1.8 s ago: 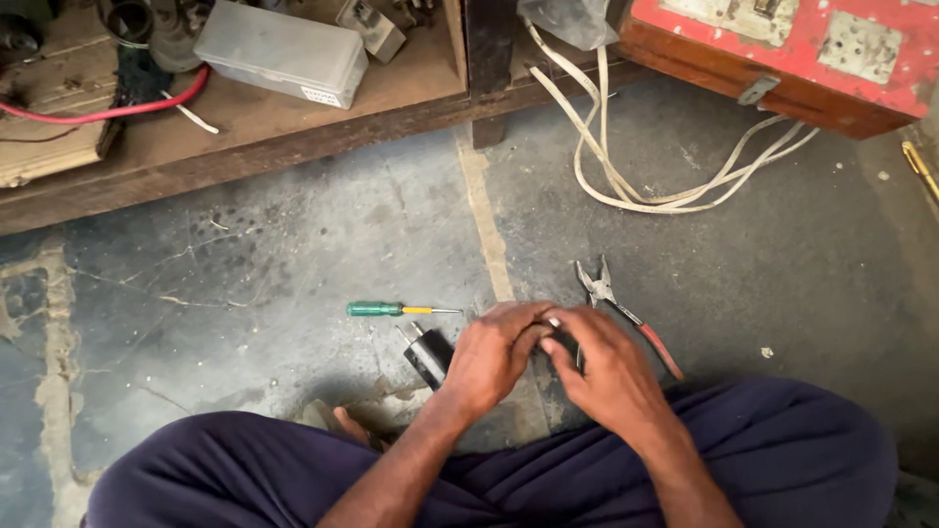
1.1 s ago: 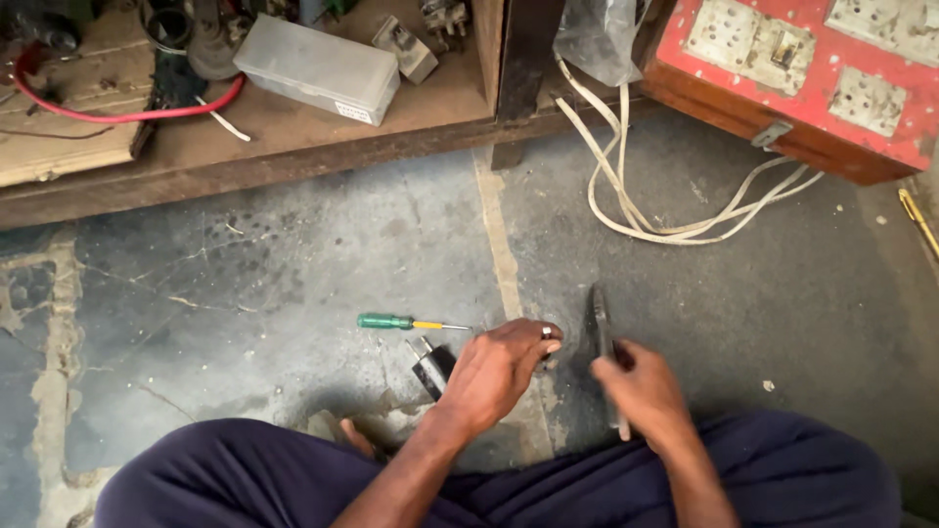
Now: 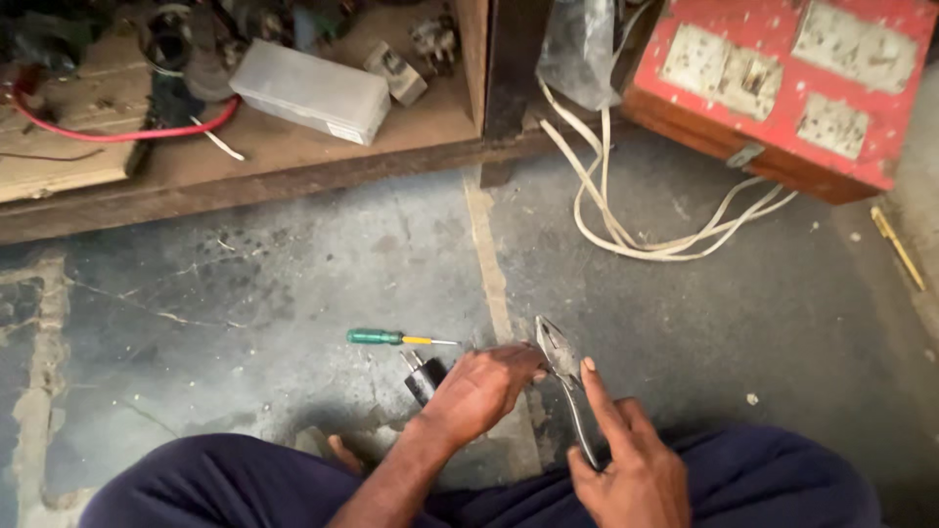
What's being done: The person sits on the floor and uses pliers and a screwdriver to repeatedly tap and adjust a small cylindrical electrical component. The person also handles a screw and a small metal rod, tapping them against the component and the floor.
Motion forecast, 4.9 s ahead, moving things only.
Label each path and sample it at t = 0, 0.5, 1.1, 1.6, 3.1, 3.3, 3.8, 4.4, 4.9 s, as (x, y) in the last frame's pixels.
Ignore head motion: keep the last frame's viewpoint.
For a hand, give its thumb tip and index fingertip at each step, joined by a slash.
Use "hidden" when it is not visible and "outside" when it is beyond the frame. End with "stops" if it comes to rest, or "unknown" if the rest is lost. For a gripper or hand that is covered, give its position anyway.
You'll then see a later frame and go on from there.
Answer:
pliers with one red handle: (569, 378) (577, 385) hidden hidden (680, 342) (673, 341) (620, 354) (609, 343) (609, 343)
small cylindrical metal component: hidden hidden hidden hidden (541, 358) (547, 363) (506, 338) (504, 352) (533, 367)
long metal nail: hidden hidden (552, 364) (565, 371) (604, 351) (607, 354) (569, 371) (547, 388) (540, 420)
left hand: (534, 373)/(542, 359) (526, 373)/(548, 361) (536, 384)/(551, 367) (537, 380)/(553, 364) (515, 321)/(551, 344) (520, 323)/(557, 345) (487, 310)/(518, 338) (491, 316)/(502, 349) (533, 335)/(481, 349)
right hand: (575, 452)/(588, 357) (597, 446)/(607, 371) (667, 434)/(748, 371) (646, 446)/(695, 373) (644, 354)/(651, 331) (637, 355)/(644, 332) (600, 368)/(618, 346) (573, 395)/(569, 383) (576, 418)/(564, 385)

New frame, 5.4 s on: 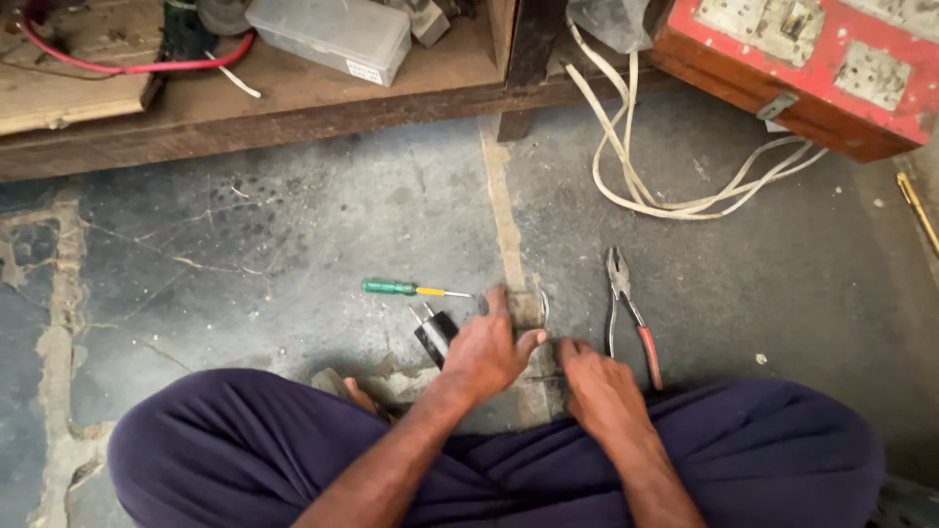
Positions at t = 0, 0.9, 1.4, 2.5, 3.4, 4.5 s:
long metal nail: (549, 377) (569, 344) (580, 326) (584, 343) (558, 333) (586, 320)
left hand: (537, 333)/(492, 289) (533, 336)/(528, 293) (528, 346)/(528, 297) (532, 344)/(541, 301) (551, 338)/(554, 319) (556, 333)/(556, 323)
right hand: (581, 377)/(565, 348) (567, 399)/(561, 363) (581, 375)/(585, 351) (595, 349)/(601, 331) (567, 350)/(603, 291) (646, 411)/(678, 346)

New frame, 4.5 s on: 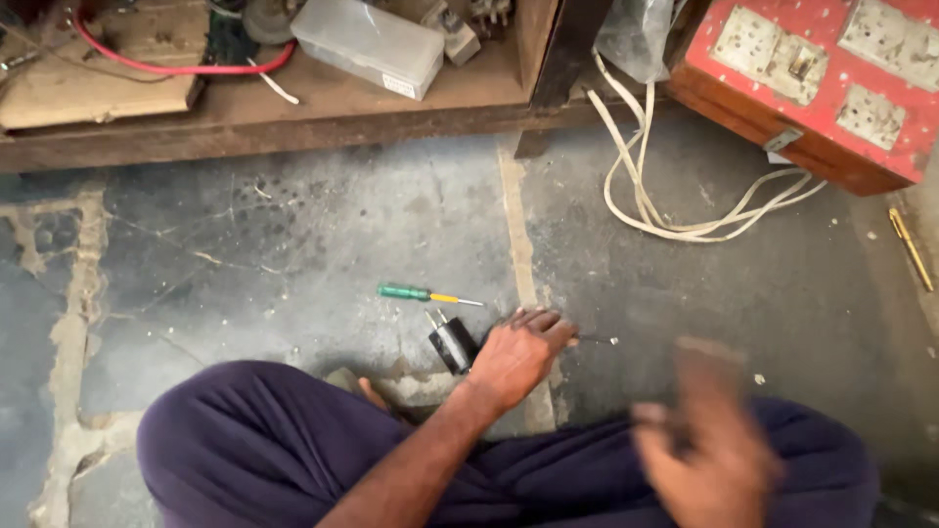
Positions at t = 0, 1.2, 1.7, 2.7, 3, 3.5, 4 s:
pliers with one red handle: hidden (849, 499) (658, 359) (608, 306) (608, 306) (608, 306) (592, 339)
small cylindrical metal component: hidden hidden hidden (536, 353) (537, 346) (538, 333) hidden
long metal nail: (596, 339) (585, 332) (589, 335) (568, 361) (556, 374) (562, 331) (563, 306)
left hand: (566, 350)/(567, 340) (556, 349)/(555, 336) (554, 370)/(567, 323) (538, 372)/(539, 323) (534, 366)/(539, 319) (533, 332)/(547, 318) (547, 317)/(551, 303)
right hand: (653, 430)/(687, 367) (670, 431)/(750, 380) (621, 400)/(660, 360) (596, 392)/(591, 366) (569, 403)/(568, 380) (601, 340)/(605, 309) (588, 358)/(591, 355)

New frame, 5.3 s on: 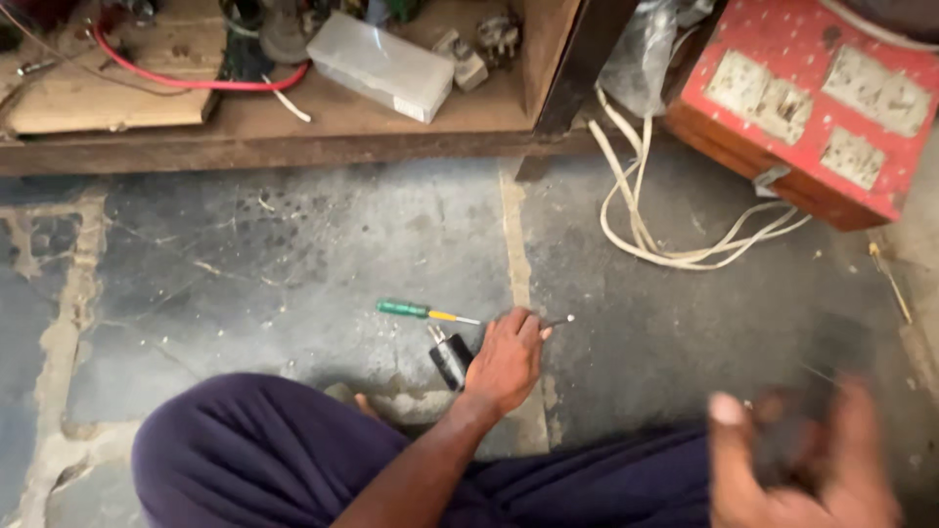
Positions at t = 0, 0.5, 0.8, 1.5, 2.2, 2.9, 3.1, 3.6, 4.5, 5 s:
pliers with one red handle: (807, 411) (848, 416) (606, 352) (845, 442) (628, 386) (617, 376) (614, 373) (613, 368) (586, 339) (586, 339)
small cylindrical metal component: hidden hidden hidden (535, 349) (535, 352) (532, 348) (535, 339) (532, 339) (536, 346) (554, 350)
long metal nail: (558, 321) (560, 319) (556, 325) (570, 346) (566, 350) (562, 345) (560, 328) (556, 331) (560, 386) (576, 375)
left hand: (545, 334)/(539, 330) (547, 339)/(542, 333) (545, 341)/(540, 335) (500, 369)/(534, 324) (503, 368)/(535, 325) (504, 363)/(533, 325) (511, 361)/(532, 319) (511, 356)/(528, 321) (543, 368)/(525, 321) (582, 395)/(562, 334)
right hand: (712, 407)/(808, 363) (725, 405)/(833, 358) (599, 390)/(627, 339) (716, 442)/(817, 429) (619, 432)/(662, 376) (651, 441)/(724, 402) (605, 415)/(645, 366) (604, 414)/(641, 367) (575, 381)/(576, 361) (598, 393)/(597, 391)

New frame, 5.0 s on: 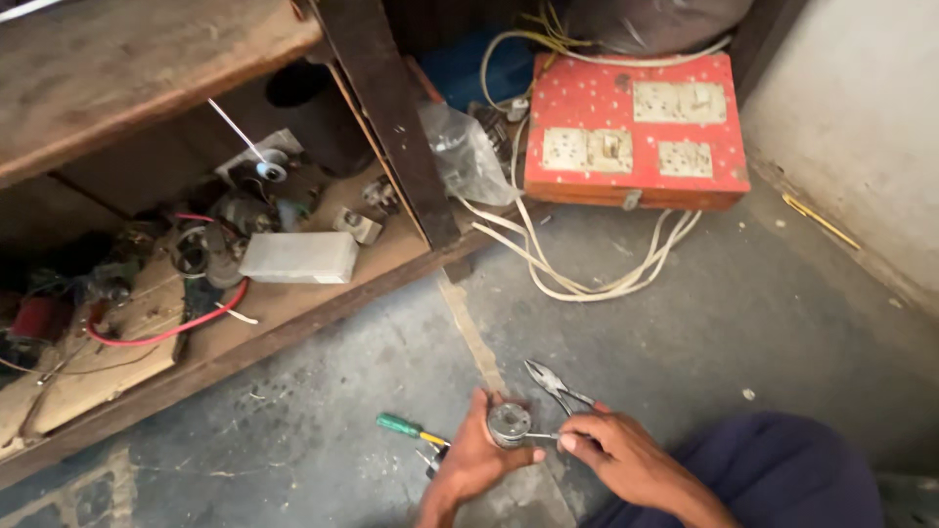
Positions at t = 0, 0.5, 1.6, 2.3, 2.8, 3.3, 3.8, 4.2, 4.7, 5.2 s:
pliers with one red handle: (560, 390) (560, 390) (560, 390) (560, 390) (560, 390) (590, 418) (588, 405) (599, 397) (614, 386) (628, 376)
small cylindrical metal component: (508, 424) (514, 430) (498, 426) (504, 428) (459, 414) (472, 407) (481, 407) (470, 399) (466, 404) (428, 405)
long metal nail: (543, 436) (541, 442) (524, 432) (538, 439) (504, 382) (517, 381) (531, 395) (522, 383) (519, 391) (465, 369)
left hand: (547, 454)/(511, 406) (537, 444)/(512, 415) (521, 433)/(491, 407) (528, 434)/(496, 411) (496, 410)/(478, 408) (504, 401)/(478, 394) (505, 414)/(476, 389) (488, 403)/(456, 378) (478, 402)/(451, 376) (462, 402)/(430, 383)
right hand: (566, 443)/(570, 442) (545, 440)/(571, 447) (534, 433)/(569, 431) (533, 436)/(572, 442) (557, 410)/(589, 369) (583, 410)/(570, 412) (580, 449)/(590, 392) (643, 434)/(695, 400) (659, 422)/(719, 389) (606, 412)/(594, 400)

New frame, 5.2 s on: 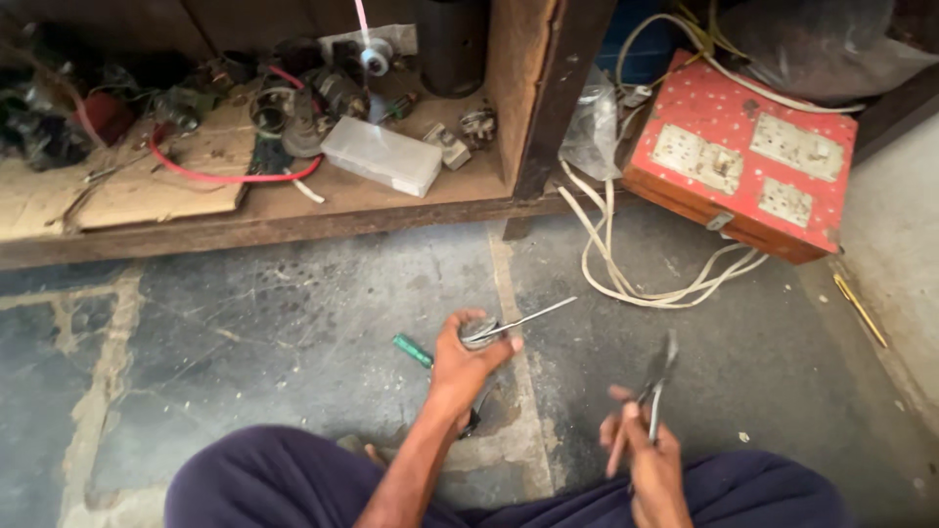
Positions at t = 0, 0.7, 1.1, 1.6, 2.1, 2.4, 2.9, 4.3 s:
pliers with one red handle: (654, 390) (716, 444) (696, 406) (735, 425) (734, 421) (733, 419) (722, 435) (662, 411)
small cylindrical metal component: (480, 334) (496, 339) (485, 344) (494, 319) (518, 344) (478, 323) (490, 329) (486, 346)
long metal nail: (528, 317) (539, 324) (514, 324) (505, 314) (496, 304) (490, 298) hidden (541, 345)
left hand: (517, 345)/(487, 317) (523, 360)/(510, 329) (512, 348)/(495, 312) (523, 345)/(507, 309) (548, 359)/(529, 311) (501, 332)/(484, 298) (516, 347)/(498, 309) (510, 353)/(463, 304)
right hand: (625, 412)/(614, 399) (694, 417)/(688, 424) (667, 408)/(656, 398) (701, 401)/(686, 422) (608, 416)/(611, 401) (693, 413)/(680, 410) (688, 421)/(679, 409) (605, 438)/(620, 426)

